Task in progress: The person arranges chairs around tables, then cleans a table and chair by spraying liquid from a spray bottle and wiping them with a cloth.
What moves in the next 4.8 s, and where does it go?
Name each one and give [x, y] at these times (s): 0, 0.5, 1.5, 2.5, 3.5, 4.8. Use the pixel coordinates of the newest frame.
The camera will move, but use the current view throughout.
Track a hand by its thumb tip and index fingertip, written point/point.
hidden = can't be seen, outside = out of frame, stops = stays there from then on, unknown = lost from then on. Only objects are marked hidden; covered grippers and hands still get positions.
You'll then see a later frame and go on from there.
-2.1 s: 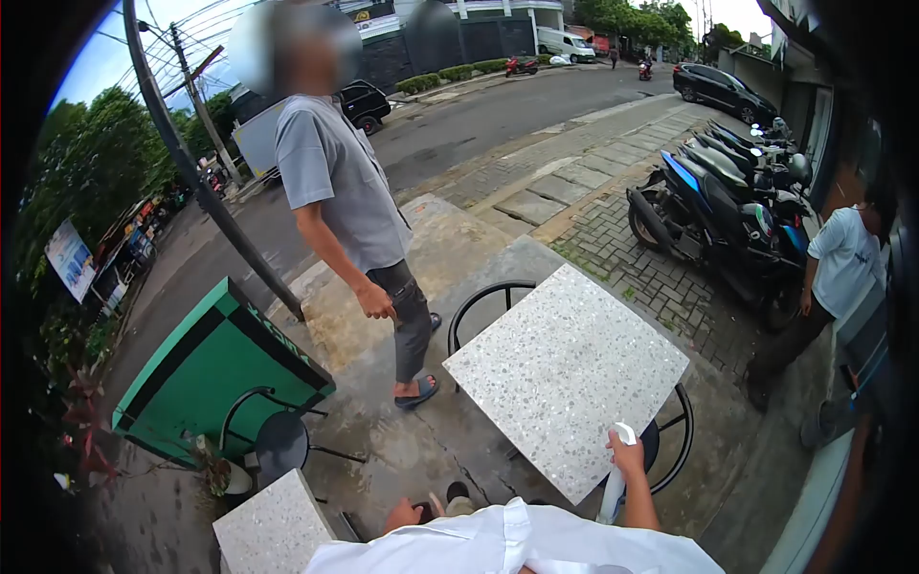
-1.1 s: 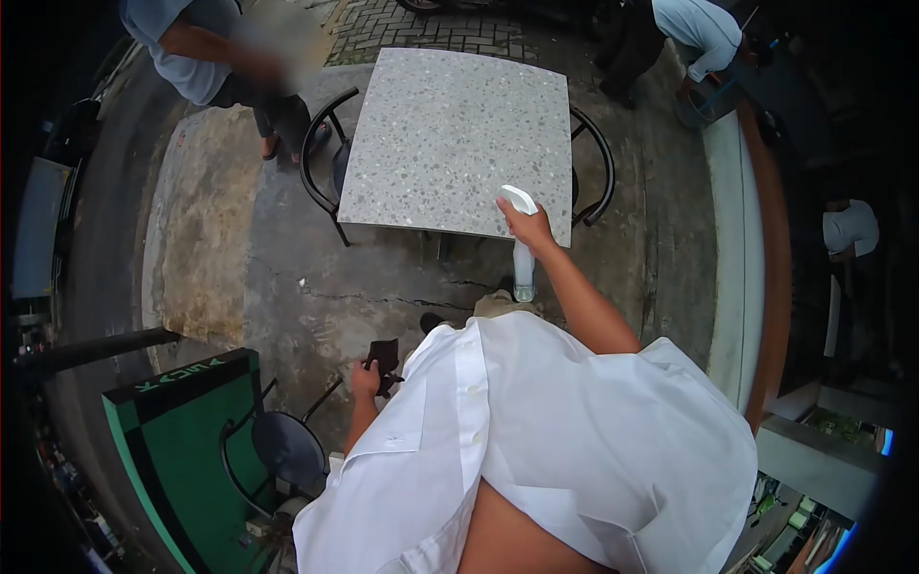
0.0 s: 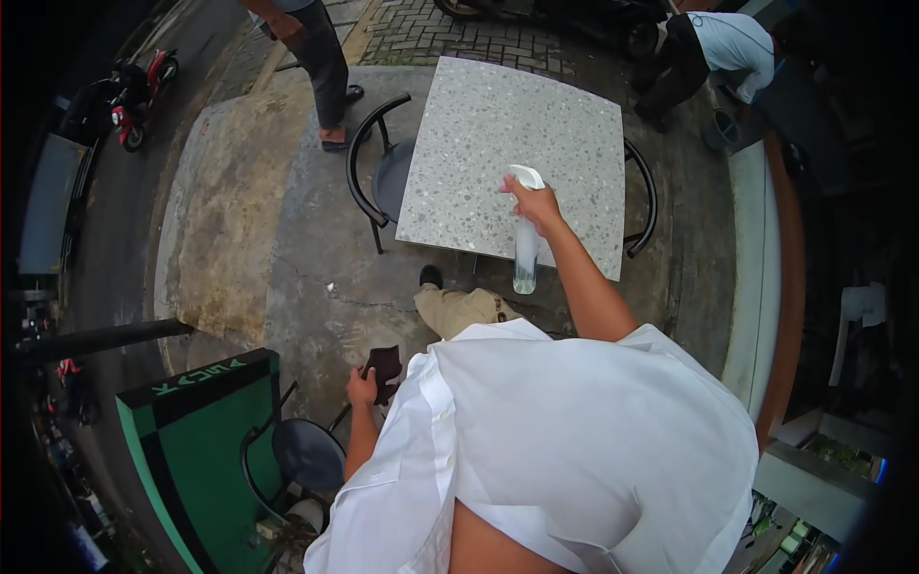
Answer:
white spray bottle: [527, 235] [510, 139] [409, 278] [327, 135] [381, 199] [394, 188]
dark maroon cloth: [383, 367] [314, 357] [280, 186] [372, 157] [427, 211] [465, 133]
left hand: [371, 368]/[359, 365] [311, 355]/[302, 356] [284, 183]/[281, 184] [309, 154]/[373, 124] [383, 197]/[408, 191] [393, 198]/[402, 190]
right hand: [508, 177]/[510, 187] [510, 82]/[510, 99] [440, 220]/[437, 235] [364, 172]/[378, 165] [420, 232]/[419, 202] [461, 151]/[452, 128]

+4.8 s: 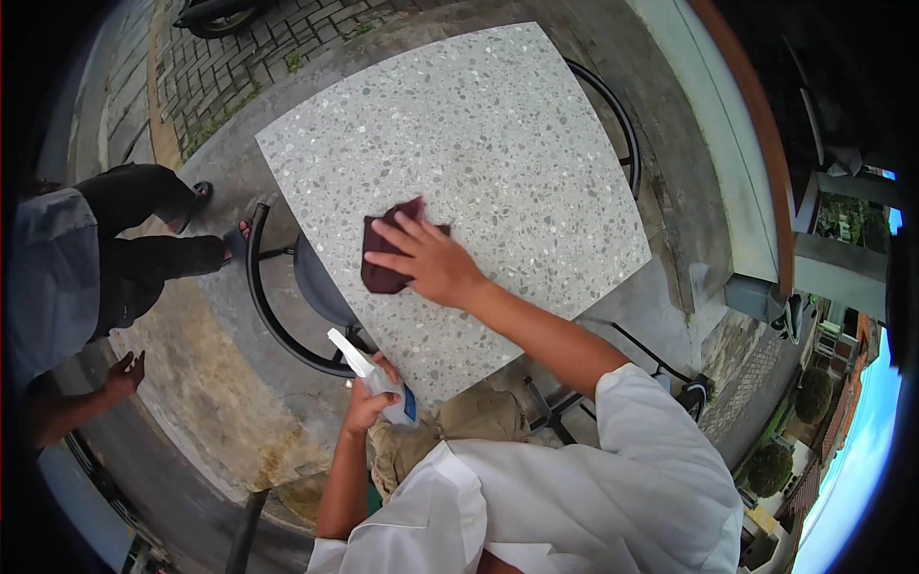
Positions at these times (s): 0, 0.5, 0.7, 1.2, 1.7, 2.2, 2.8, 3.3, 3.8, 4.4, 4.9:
white spray bottle: [381, 383] [379, 379] [378, 379] [379, 380] [383, 383] [344, 465] [219, 468] [254, 448] [351, 407] [347, 388] [368, 376]
dark maroon cloth: [395, 247] [296, 195] [340, 113] [340, 91] [588, 109] [461, 426] [255, 343] [278, 434] [356, 422] [357, 400] [374, 392]
left hand: [394, 399]/[389, 373] [399, 398]/[389, 358] [398, 394]/[384, 349] [394, 395]/[388, 360] [392, 394]/[389, 376] [367, 477]/[362, 455] [236, 475]/[229, 464] [267, 466]/[262, 442] [368, 413]/[357, 393] [365, 424]/[358, 407] [336, 453]/[331, 448]
right hand: [411, 274]/[375, 258] [299, 224]/[271, 208] [346, 131]/[321, 113] [327, 106]/[314, 89] [588, 127]/[583, 100] [468, 410]/[457, 396] [250, 344]/[267, 332] [283, 428]/[272, 400] [333, 389]/[337, 391] [326, 381]/[331, 375] [353, 362]/[362, 354]

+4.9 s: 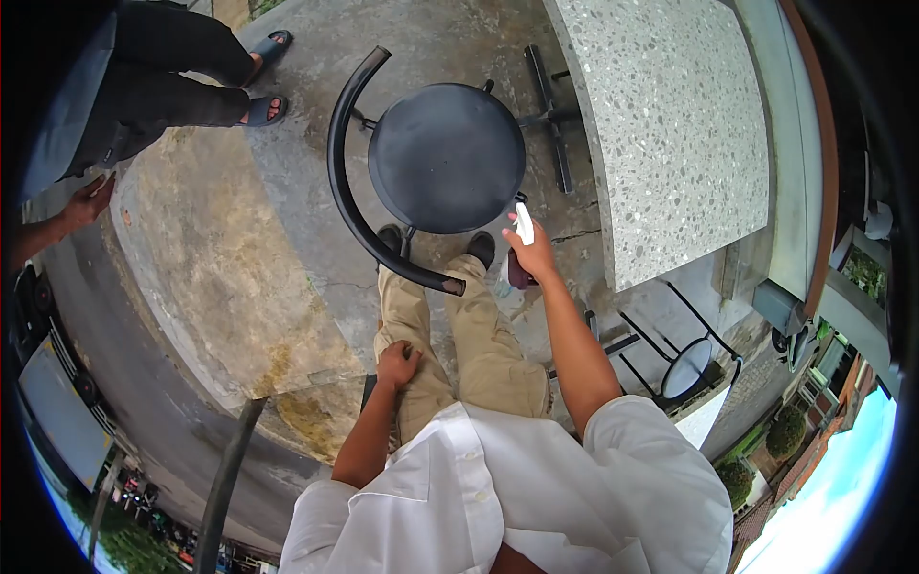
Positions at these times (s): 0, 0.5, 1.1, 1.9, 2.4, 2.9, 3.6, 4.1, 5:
white spray bottle: [517, 251] [468, 214] [410, 170] [489, 363] [382, 338] [334, 321] [365, 244] stops
dark maroon cloth: [520, 271] [475, 221] [413, 175] [491, 385] [404, 396] [512, 135] [497, 143] [500, 172] [419, 200]
left hand: [420, 351]/[409, 345] [415, 350]/[408, 344] [327, 232]/[369, 218] [365, 283]/[381, 286] [388, 373]/[377, 326] [351, 320]/[342, 311] [366, 256]/[375, 249] [371, 253]/[379, 247] [373, 249]/[380, 244]
right hand: [504, 229]/[511, 224] [441, 201]/[447, 197] [356, 119]/[381, 130] [455, 342]/[475, 333] [387, 406]/[399, 333] [482, 121]/[502, 110] [470, 158]/[476, 133] [474, 192]/[478, 167] [424, 230]/[403, 213]

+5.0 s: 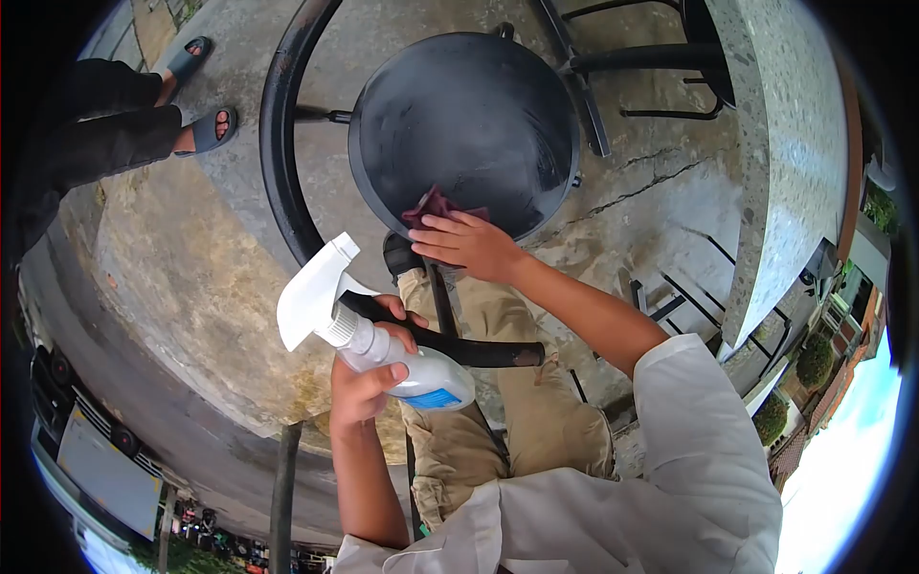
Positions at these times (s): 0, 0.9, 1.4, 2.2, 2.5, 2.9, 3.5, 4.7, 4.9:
white spray bottle: [388, 352] [384, 353] [379, 347] [391, 351] [402, 352] [409, 353] [413, 351] [409, 349] [404, 349]
dark maroon cloth: [439, 218] [450, 158] [341, 168] [401, 59] [588, 139] [408, 167] [584, 172] [394, 167] [499, 36]
left hand: [402, 377]/[408, 350] [402, 376]/[406, 343] [402, 372]/[401, 327] [401, 374]/[408, 345] [416, 365]/[422, 335] [412, 360]/[421, 333] [418, 363]/[425, 336] [417, 364]/[423, 335] [416, 364]/[420, 329]
right hand: [455, 259]/[420, 244] [430, 212]/[412, 177] [356, 206]/[328, 191] [399, 88]/[379, 67] [573, 134]/[592, 117] [425, 206]/[401, 185] [547, 206]/[544, 173] [404, 189]/[381, 168] [486, 57]/[478, 30]

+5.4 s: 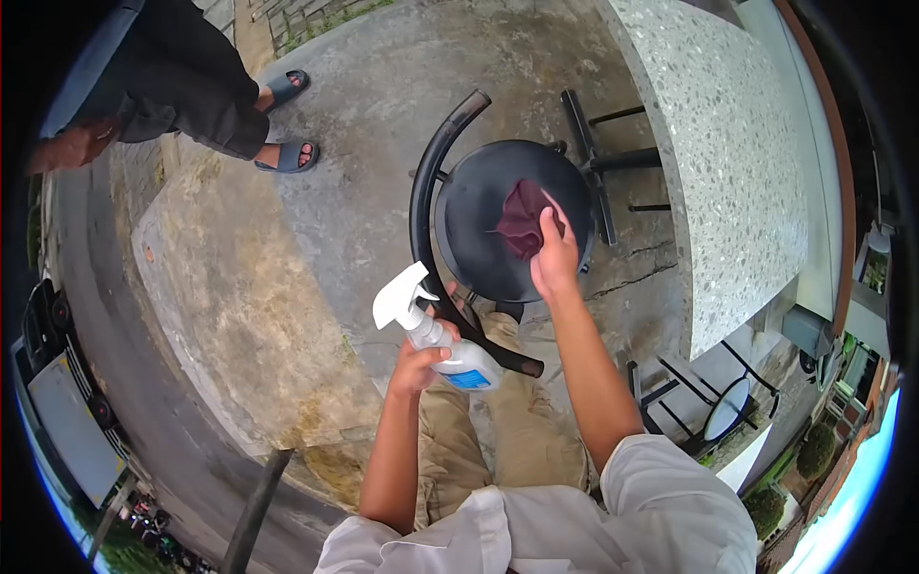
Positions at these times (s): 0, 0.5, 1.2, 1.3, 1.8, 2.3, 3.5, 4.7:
white spray bottle: [441, 344] [421, 352] [412, 360] [409, 357] [400, 360] [404, 358] [420, 356] [427, 352]
dark maroon cloth: [523, 218] [416, 239] [440, 295] [395, 247] [427, 138] [587, 205] [523, 142] [578, 214]
left hand: [447, 351]/[450, 308] [401, 360]/[418, 342] [387, 363]/[403, 348] [386, 363]/[403, 348] [378, 364]/[393, 348] [395, 366]/[409, 353] [409, 369]/[421, 356] [418, 365]/[428, 354]
right hand: [542, 204]/[529, 193] [422, 282]/[395, 269] [452, 327]/[426, 309] [416, 286]/[383, 280] [411, 173]/[398, 155] [599, 199]/[594, 186] [510, 164]/[508, 142] [548, 219]/[560, 198]

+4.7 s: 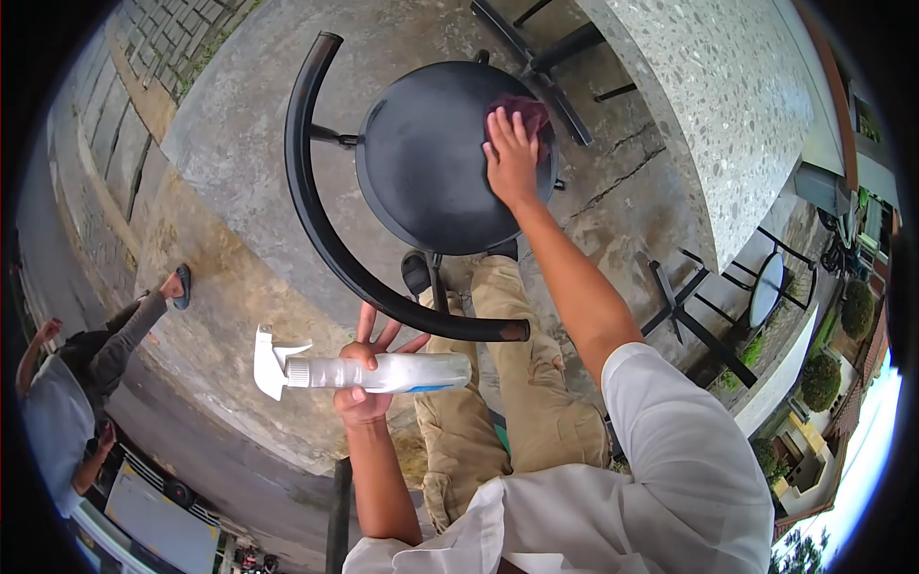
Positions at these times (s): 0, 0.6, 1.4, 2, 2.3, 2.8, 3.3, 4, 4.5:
white spray bottle: [368, 372] [368, 373] [367, 350] [402, 297] [456, 217] [768, 335] hidden hidden hidden
dark maroon cloth: [520, 123] [498, 237] [462, 68] [650, 329] [634, 474] [783, 372] hidden hidden hidden
black round-seat chair: [454, 158] [454, 158] [454, 158] [482, 150] [517, 123] [516, 108] stops
black round-seat chair: [600, 50] [600, 50] [600, 50] [600, 50] [600, 50] [600, 50] [600, 50] hidden outside
left hand: [361, 392]/[372, 372] [361, 393]/[371, 371] [367, 367]/[379, 346] [368, 287]/[391, 271] [410, 203]/[432, 191] [771, 358]/[756, 334] unknown
right hand: [487, 143]/[490, 114] [515, 260]/[489, 245] [424, 92]/[423, 67] [652, 327]/[648, 321] [641, 463]/[632, 467] [801, 356]/[797, 346] unknown

